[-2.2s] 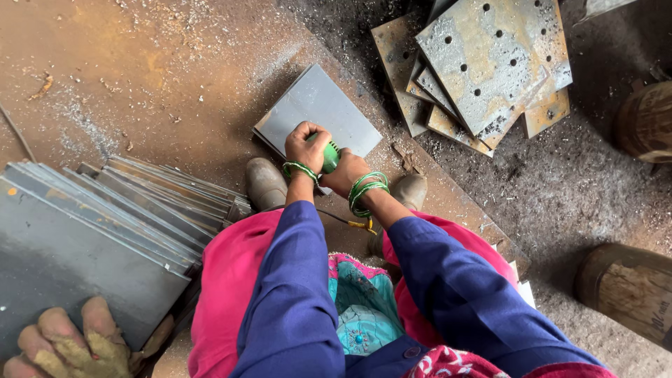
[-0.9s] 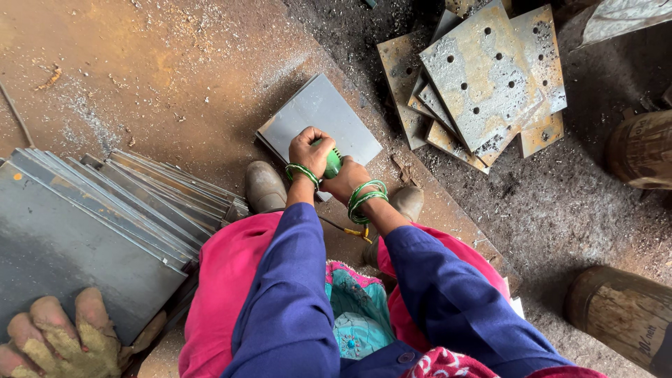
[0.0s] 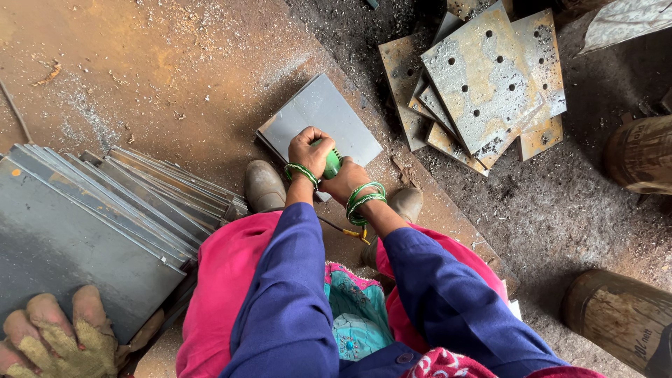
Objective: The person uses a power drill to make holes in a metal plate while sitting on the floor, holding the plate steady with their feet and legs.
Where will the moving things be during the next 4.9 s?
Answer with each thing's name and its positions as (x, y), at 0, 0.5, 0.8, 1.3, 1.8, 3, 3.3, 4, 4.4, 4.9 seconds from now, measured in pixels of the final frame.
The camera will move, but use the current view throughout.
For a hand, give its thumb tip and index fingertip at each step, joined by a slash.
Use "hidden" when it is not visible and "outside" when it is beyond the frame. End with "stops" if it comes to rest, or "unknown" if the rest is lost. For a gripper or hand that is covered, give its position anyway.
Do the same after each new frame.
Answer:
right hand: (316, 187)/(343, 169) (316, 188)/(343, 172) (316, 188)/(343, 171) (308, 184)/(326, 182) (314, 191)/(328, 187) stops

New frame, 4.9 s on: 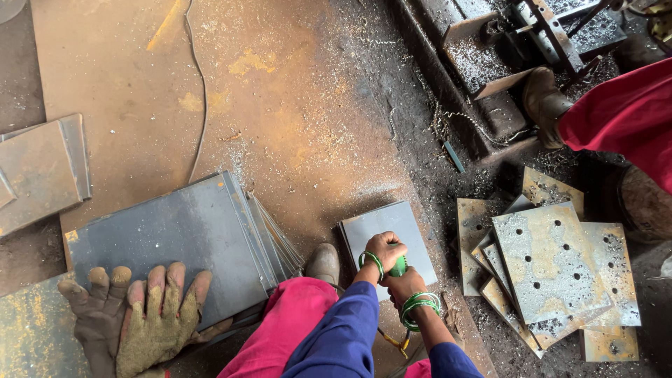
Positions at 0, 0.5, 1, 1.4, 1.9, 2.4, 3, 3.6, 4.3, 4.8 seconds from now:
green power drill: (398, 265) (399, 264) (400, 263) (398, 261) (398, 261) (399, 260) (399, 262) (436, 288) (435, 301) (435, 297)
left hand: (404, 248)/(399, 249) (404, 248)/(400, 248) (406, 245)/(401, 243) (405, 245)/(403, 245) (402, 244)/(402, 244) (401, 244)/(402, 244) (400, 246)/(401, 245) (450, 267)/(445, 264) (478, 301)/(470, 293) (476, 295)/(468, 286)
right hand: (380, 278)/(394, 281) (381, 279)/(393, 281) (383, 271)/(392, 274) (383, 278)/(407, 273) (385, 272)/(410, 274) (387, 270)/(410, 274) (388, 274)/(409, 275) (418, 297)/(426, 296) (450, 329)/(449, 325) (451, 326)/(451, 317)

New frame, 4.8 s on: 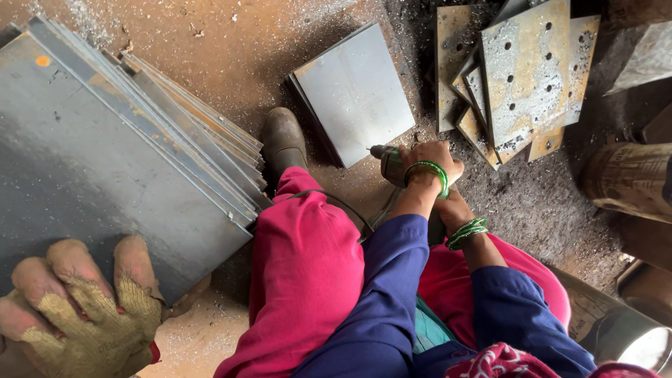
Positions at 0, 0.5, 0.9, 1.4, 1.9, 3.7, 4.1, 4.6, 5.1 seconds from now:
green power drill: (406, 169) (404, 166) (405, 166) (403, 167) (402, 167) (356, 147) (353, 151) (353, 157) (363, 166)
left hand: (457, 164)/(443, 152) (457, 161)/(443, 152) (455, 161)/(443, 151) (452, 162)/(441, 153) (445, 165)/(433, 160) (357, 139)/(355, 141) (357, 142)/(355, 144) (363, 143)/(361, 145) (373, 153)/(371, 151)
right hand: (425, 198)/(422, 185) (425, 195)/(420, 189) (425, 195)/(419, 188) (422, 195)/(417, 189) (407, 195)/(408, 186) (340, 186)/(358, 187) (338, 186)/(357, 186) (340, 185)/(358, 186) (348, 182)/(366, 179)

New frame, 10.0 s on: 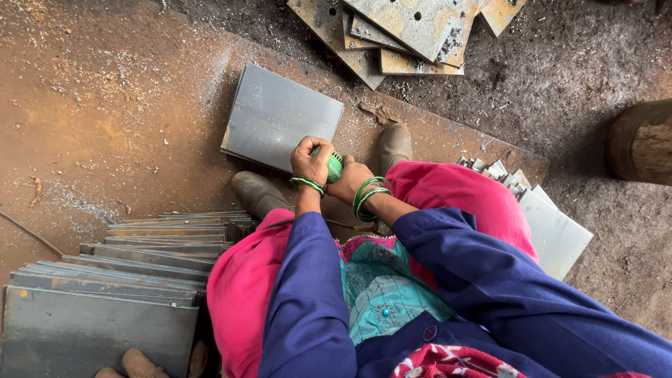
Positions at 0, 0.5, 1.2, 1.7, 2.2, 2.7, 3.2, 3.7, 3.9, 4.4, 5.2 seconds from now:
green power drill: (333, 167) (333, 168) (332, 168) (331, 165) (345, 151) (348, 134) (348, 130) stops
left hand: (328, 145)/(327, 147) (327, 146)/(327, 147) (327, 147)/(326, 148) (326, 144)/(325, 145) (373, 123)/(366, 124) (381, 107)/(370, 103) (379, 100)/(369, 97) (378, 97)/(368, 94) (377, 97)/(367, 92) stops
right hand: (325, 190)/(350, 163) (327, 189)/(349, 166) (325, 189)/(348, 167) (325, 188)/(346, 164) (365, 172)/(366, 162) (384, 153)/(380, 145) (384, 146)/(380, 139) (383, 142)/(381, 136) (382, 140)/(381, 136) (382, 140)/(381, 136) (382, 140)/(378, 131)

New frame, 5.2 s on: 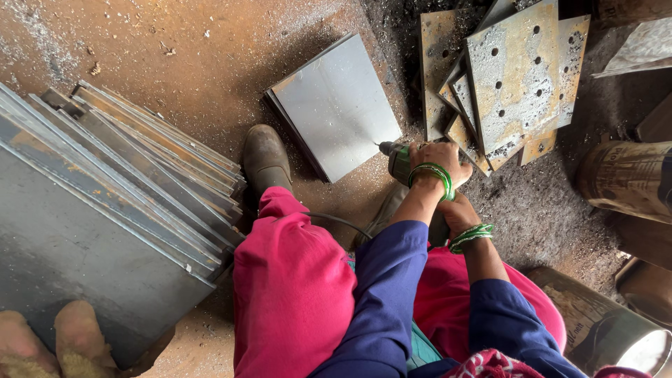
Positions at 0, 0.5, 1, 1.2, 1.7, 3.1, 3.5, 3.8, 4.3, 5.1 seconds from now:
left hand: (467, 167)/(451, 153) (464, 167)/(453, 151) (464, 167)/(454, 152) (463, 167)/(453, 156) (441, 167)/(433, 160) (413, 151)/(412, 152) stops
right hand: (431, 200)/(428, 190) (431, 199)/(426, 192) (432, 200)/(427, 192) (431, 198)/(428, 189) (402, 189)/(411, 185) (392, 182)/(412, 177) stops

